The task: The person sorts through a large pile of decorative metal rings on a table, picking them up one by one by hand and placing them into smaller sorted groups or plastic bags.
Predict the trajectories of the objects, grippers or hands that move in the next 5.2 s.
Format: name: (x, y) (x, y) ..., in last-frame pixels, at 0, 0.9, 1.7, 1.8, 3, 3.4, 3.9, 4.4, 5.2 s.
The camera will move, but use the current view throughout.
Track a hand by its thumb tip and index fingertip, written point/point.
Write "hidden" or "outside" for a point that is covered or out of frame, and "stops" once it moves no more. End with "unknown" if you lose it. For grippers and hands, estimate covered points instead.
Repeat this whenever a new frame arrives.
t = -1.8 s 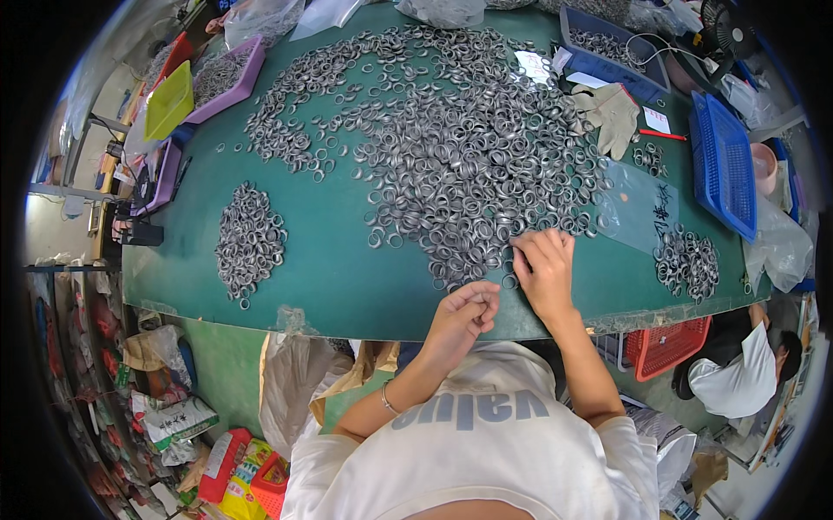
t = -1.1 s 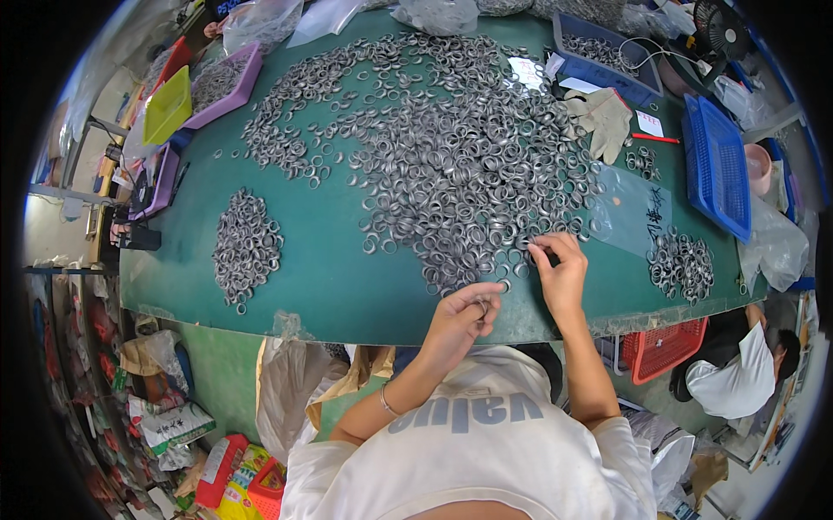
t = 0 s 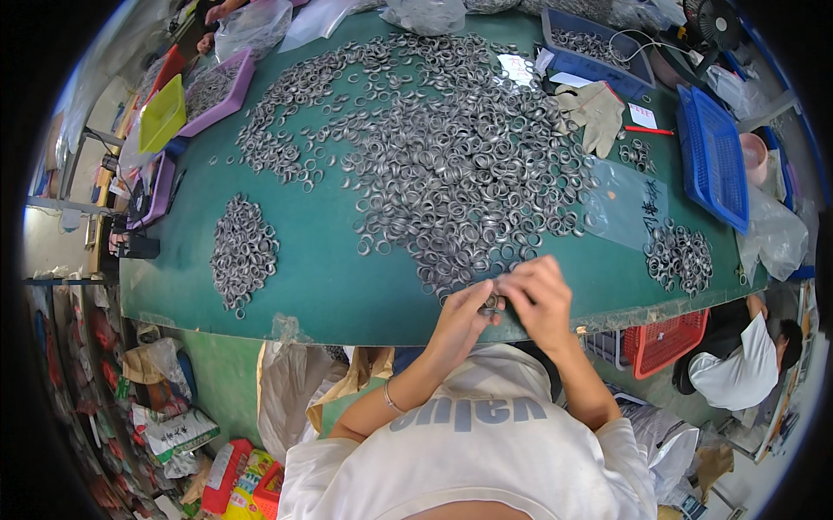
handful of metal rings: (491, 305) (484, 314) (487, 309) (486, 309) (495, 339) (495, 339) (484, 335) (478, 340) (469, 340)
left hand: (488, 290)/(505, 283) (490, 282)/(503, 298) (496, 290)/(508, 284) (495, 290)/(507, 282) (504, 309)/(524, 317) (505, 310)/(517, 312) (490, 308)/(503, 312) (491, 314)/(504, 311) (476, 314)/(483, 312)
right hand: (508, 288)/(506, 279) (514, 283)/(515, 273) (517, 290)/(515, 281) (523, 286)/(522, 276) (534, 262)/(537, 248) (514, 318)/(513, 310) (519, 275)/(527, 264) (519, 281)/(515, 275) (508, 294)/(512, 281)

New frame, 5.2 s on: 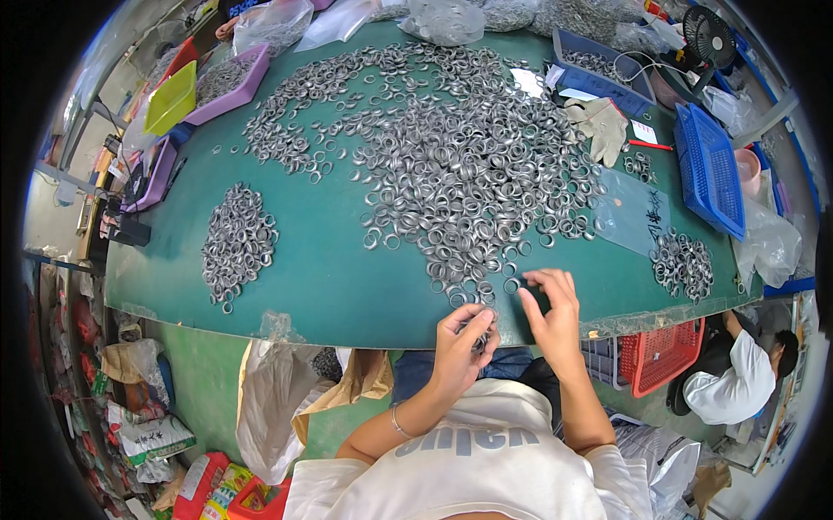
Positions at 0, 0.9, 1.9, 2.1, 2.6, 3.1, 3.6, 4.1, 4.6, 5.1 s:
left hand: (488, 314)/(495, 313) (493, 311)/(505, 318) (293, 254)/(285, 242) (338, 277)/(335, 253) (477, 342)/(490, 332) (461, 319)/(475, 306) (456, 314)/(469, 301) (466, 317)/(478, 305) (468, 318)/(485, 312) (470, 323)/(482, 309)
right hand: (520, 295)/(525, 282) (509, 316)/(506, 306) (502, 285)/(500, 270) (464, 288)/(465, 253) (517, 265)/(515, 259) (484, 320)/(479, 312) (489, 294)/(486, 291) (509, 275)/(515, 265) (503, 308)/(504, 294) (507, 295)/(510, 286)

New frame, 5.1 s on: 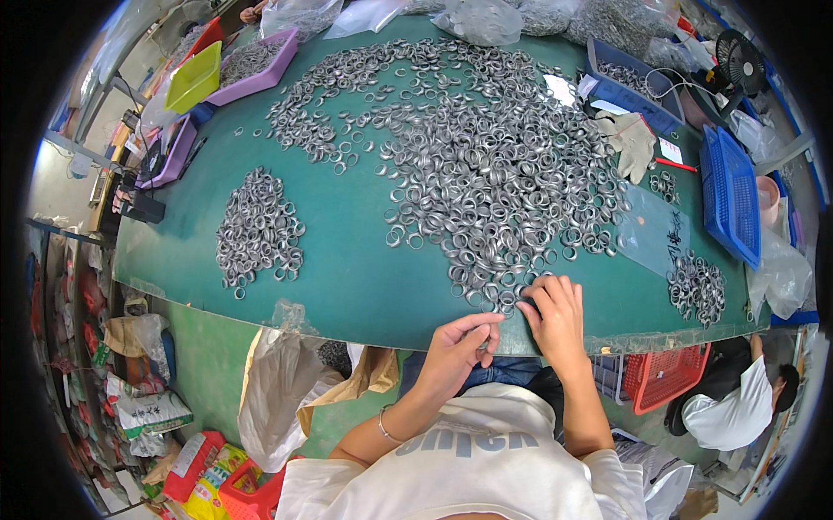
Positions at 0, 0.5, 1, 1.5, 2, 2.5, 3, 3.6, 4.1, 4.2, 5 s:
handful of metal rings: hidden (461, 336) (460, 334) (475, 340) (478, 345) (479, 353) (476, 366) (475, 366) (481, 357) (478, 344) hidden
silver metal ring: hidden hidden (502, 306) (503, 327) (507, 335) (514, 346) (521, 364) (518, 361) (521, 346) (518, 331) (570, 179)
left hand: (488, 329)/(501, 316) (482, 329)/(492, 318) (477, 332)/(486, 315) (500, 344)/(506, 313) (500, 353)/(510, 319) (502, 347)/(523, 339) (514, 361)/(523, 368) (510, 358)/(522, 363) (510, 346)/(518, 342) (510, 335)/(516, 330) (469, 315)/(484, 316)
right hand: (525, 304)/(529, 295) (506, 321)/(504, 319) (500, 322)/(502, 312) (506, 344)/(503, 329) (507, 350)/(506, 338) (515, 355)/(526, 341) (507, 379)/(518, 344) (509, 375)/(516, 343) (515, 354)/(518, 331) (518, 339)/(519, 319) (579, 179)/(573, 172)

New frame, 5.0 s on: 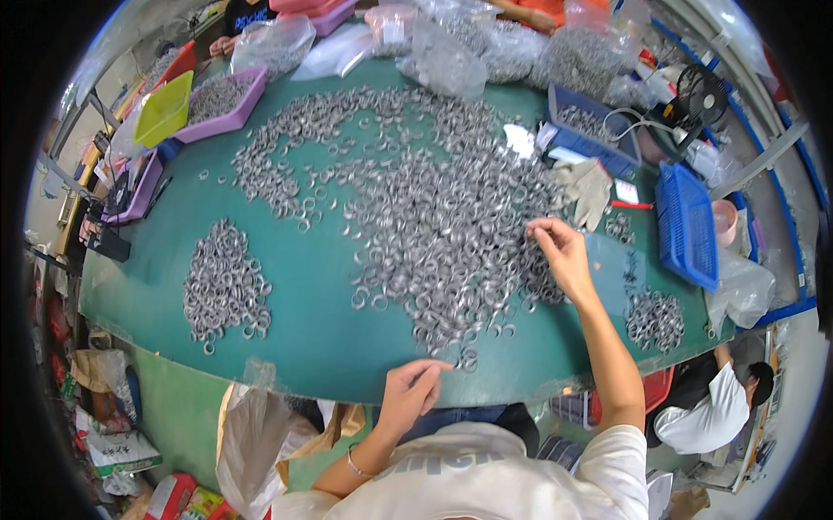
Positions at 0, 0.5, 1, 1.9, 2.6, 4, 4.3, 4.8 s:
left hand: (436, 368)/(450, 368) (441, 375)/(450, 360) (449, 377)/(462, 370) (469, 379)/(479, 369) (470, 382)/(476, 373) (461, 374)/(472, 362) (464, 380)/(471, 368) (455, 377)/(471, 366)
right hand: (538, 231)/(532, 225) (495, 330)/(497, 314) (509, 330)/(513, 313) (512, 342)/(512, 338) (500, 356)/(501, 352) (503, 337)/(503, 332) (487, 361)/(480, 361) (489, 370)/(489, 365)

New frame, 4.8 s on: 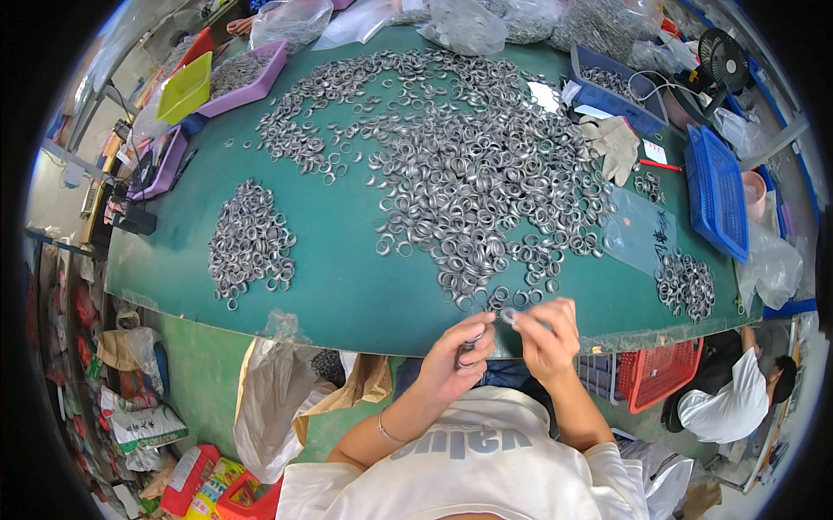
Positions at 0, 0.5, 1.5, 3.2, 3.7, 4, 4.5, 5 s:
silver metal ring: (509, 315) (513, 342) hidden hidden hidden hidden hidden hidden
left hand: (479, 327)/(496, 317) (491, 341)/(510, 325) (468, 324)/(485, 319) (460, 316)/(482, 320) (462, 322)/(477, 318) (469, 327)/(482, 321) (481, 342)/(491, 339) (471, 332)/(481, 336)
right hand: (515, 320)/(514, 313) (514, 351)/(512, 345) (476, 350)/(479, 335) (512, 310)/(508, 307) (504, 323)/(504, 310) (513, 318)/(510, 316) (503, 336)/(505, 328) (506, 320)/(509, 311)

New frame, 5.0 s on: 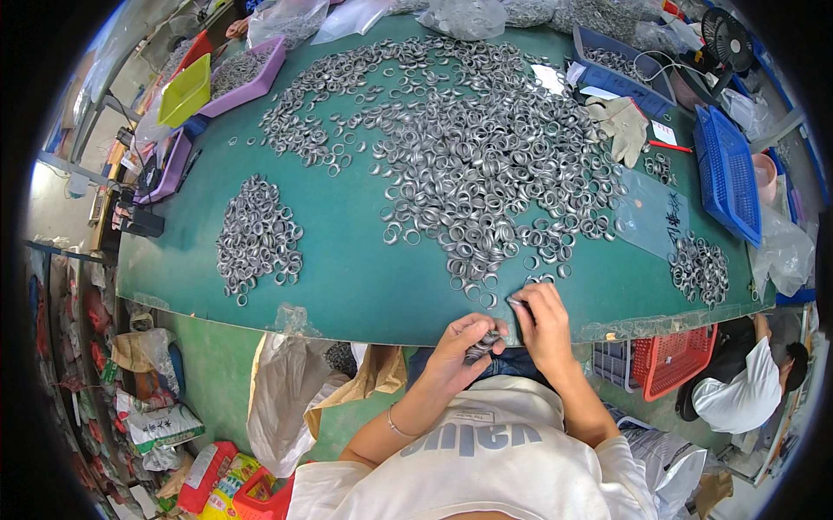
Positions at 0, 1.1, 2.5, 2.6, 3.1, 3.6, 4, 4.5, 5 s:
handful of metal rings: (482, 347) (471, 337) (314, 270) (285, 259) hidden hidden hidden hidden hidden
silver metal ring: (514, 303) (508, 326) hidden hidden hidden hidden hidden hidden hidden
left hand: (480, 321)/(490, 325) (497, 331)/(500, 323) (333, 257)/(329, 253) (298, 251)/(290, 242) (305, 248)/(287, 239) (313, 243)/(293, 229) (447, 237)/(427, 203) (489, 293)/(469, 248) (509, 321)/(516, 294)
right hand: (517, 307)/(519, 298) (519, 331)/(513, 325) (563, 271)/(572, 247) (550, 266)/(564, 233) (540, 272)/(549, 246) (456, 272)/(452, 238) (495, 284)/(491, 268) (547, 262)/(550, 250) (536, 306)/(535, 301)

